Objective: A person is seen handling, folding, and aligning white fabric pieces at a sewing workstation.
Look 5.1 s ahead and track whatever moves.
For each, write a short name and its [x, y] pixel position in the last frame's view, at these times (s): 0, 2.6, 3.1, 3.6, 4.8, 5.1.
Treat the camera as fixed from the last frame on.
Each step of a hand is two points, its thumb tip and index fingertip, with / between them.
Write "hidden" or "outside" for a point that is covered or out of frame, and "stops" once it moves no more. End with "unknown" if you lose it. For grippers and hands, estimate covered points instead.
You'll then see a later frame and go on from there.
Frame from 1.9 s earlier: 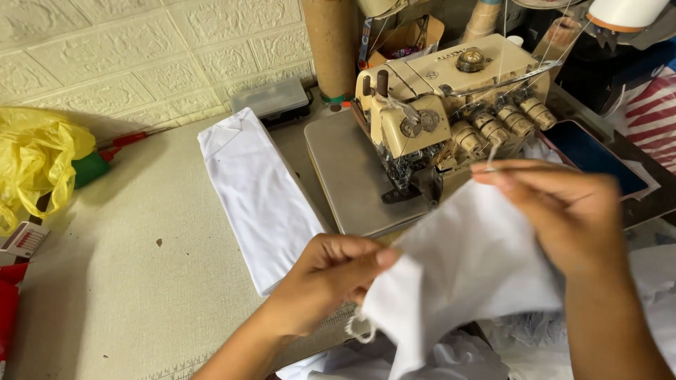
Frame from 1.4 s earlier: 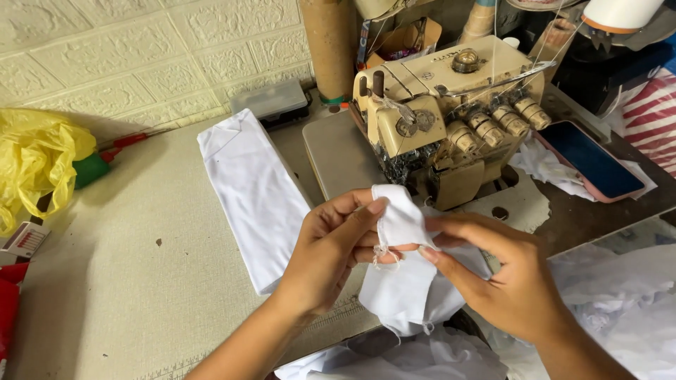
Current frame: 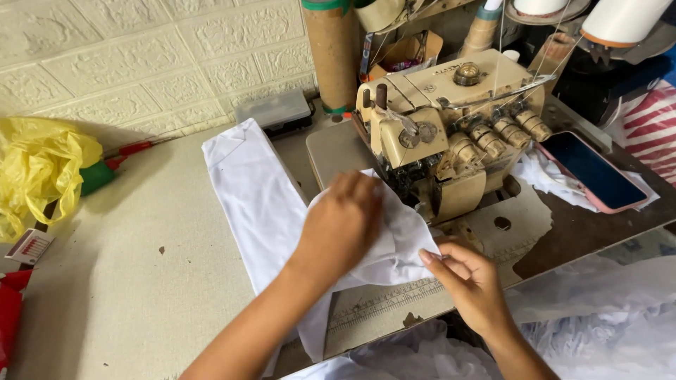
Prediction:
white fabric piece: [375, 243] [363, 281] [350, 257] [364, 251] [335, 262] [377, 301]
left hand: [381, 202]/[378, 192] [296, 256]/[307, 256] [282, 251]/[295, 263] [285, 253]/[305, 290] [344, 326]/[345, 308] [351, 351]/[358, 332]

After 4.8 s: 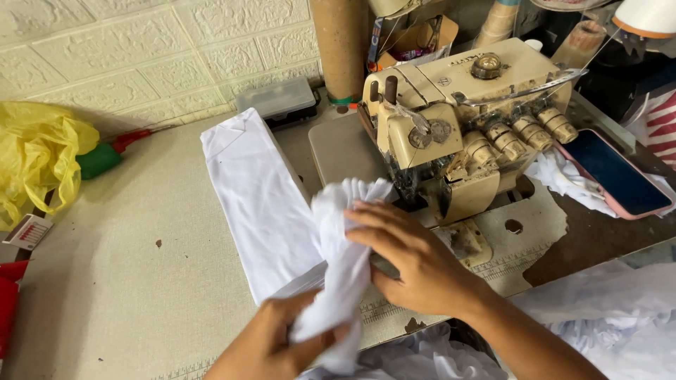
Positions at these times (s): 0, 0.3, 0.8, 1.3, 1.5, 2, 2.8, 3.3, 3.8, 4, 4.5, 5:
white fabric piece: [340, 269] [384, 311] [397, 323] outside outside outside hidden hidden hidden hidden hidden hidden
white fabric piece: [259, 201] [259, 201] [259, 201] [259, 201] [259, 201] [249, 209] stops
left hand: [348, 339]/[350, 319] [355, 367]/[363, 344] outside/[346, 368] outside outside [314, 276]/[311, 260] [313, 261]/[315, 263] [309, 250]/[308, 259] [311, 255]/[309, 264] [310, 256]/[309, 264] [305, 250]/[306, 256] [280, 261]/[276, 244]
right hand: [364, 271]/[349, 241] [430, 273]/[424, 261] [473, 285]/[445, 270] [498, 361]/[466, 343] outside/[467, 370] outside/[421, 365] [329, 262]/[330, 261] [328, 258]/[321, 257] [324, 251]/[322, 253] [323, 255]/[321, 255] stops

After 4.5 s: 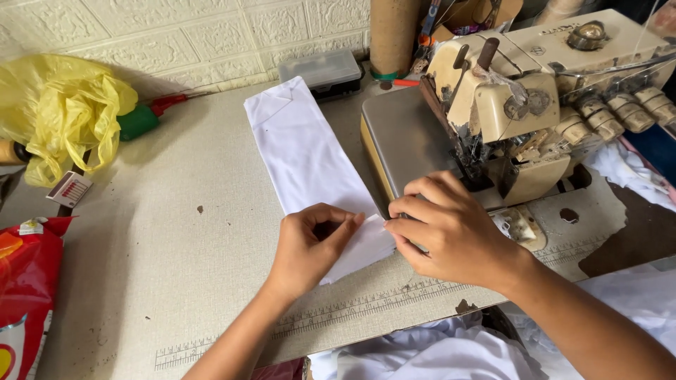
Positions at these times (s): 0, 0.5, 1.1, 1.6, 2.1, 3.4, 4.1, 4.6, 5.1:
left hand: [362, 219]/[361, 225] [342, 226]/[338, 210] [360, 209]/[363, 217] [377, 233]/[372, 228] [369, 230]/[373, 227] [360, 218]/[363, 213] [339, 206]/[346, 197] [299, 279]/[309, 261] [295, 284]/[311, 261]
right hand: [390, 223]/[390, 228] [392, 225]/[388, 226] [396, 229]/[380, 224] [384, 222]/[391, 226] [390, 223]/[387, 223] [396, 219]/[374, 198] [355, 217]/[341, 181] [349, 196]/[348, 195] [348, 189]/[349, 187]

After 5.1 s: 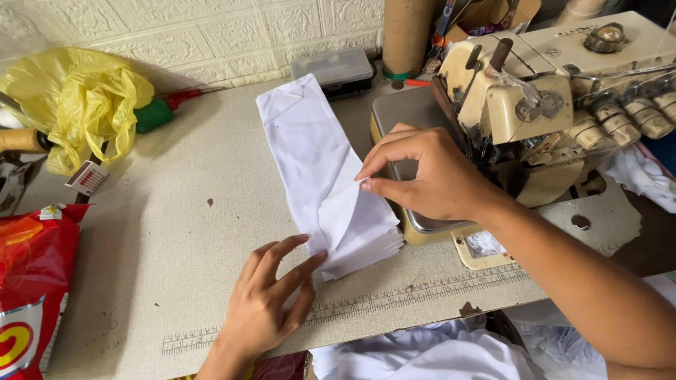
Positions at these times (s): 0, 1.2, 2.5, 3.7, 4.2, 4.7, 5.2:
white fabric piece: [320, 174] [434, 104] [389, 271] [402, 264] [453, 266] [469, 283] [468, 279]
left hand: [305, 278]/[322, 256] [500, 89]/outside [468, 240]/[461, 205] [506, 232]/[466, 180] [426, 282]/[397, 292] [487, 359]/[498, 329] [481, 371]/[490, 323]
right hand: [362, 185]/[363, 184] outside [489, 200]/[491, 207] [488, 318]/[487, 316] [499, 314]/[491, 311] [515, 337]/[514, 340] [525, 323]/[525, 333]

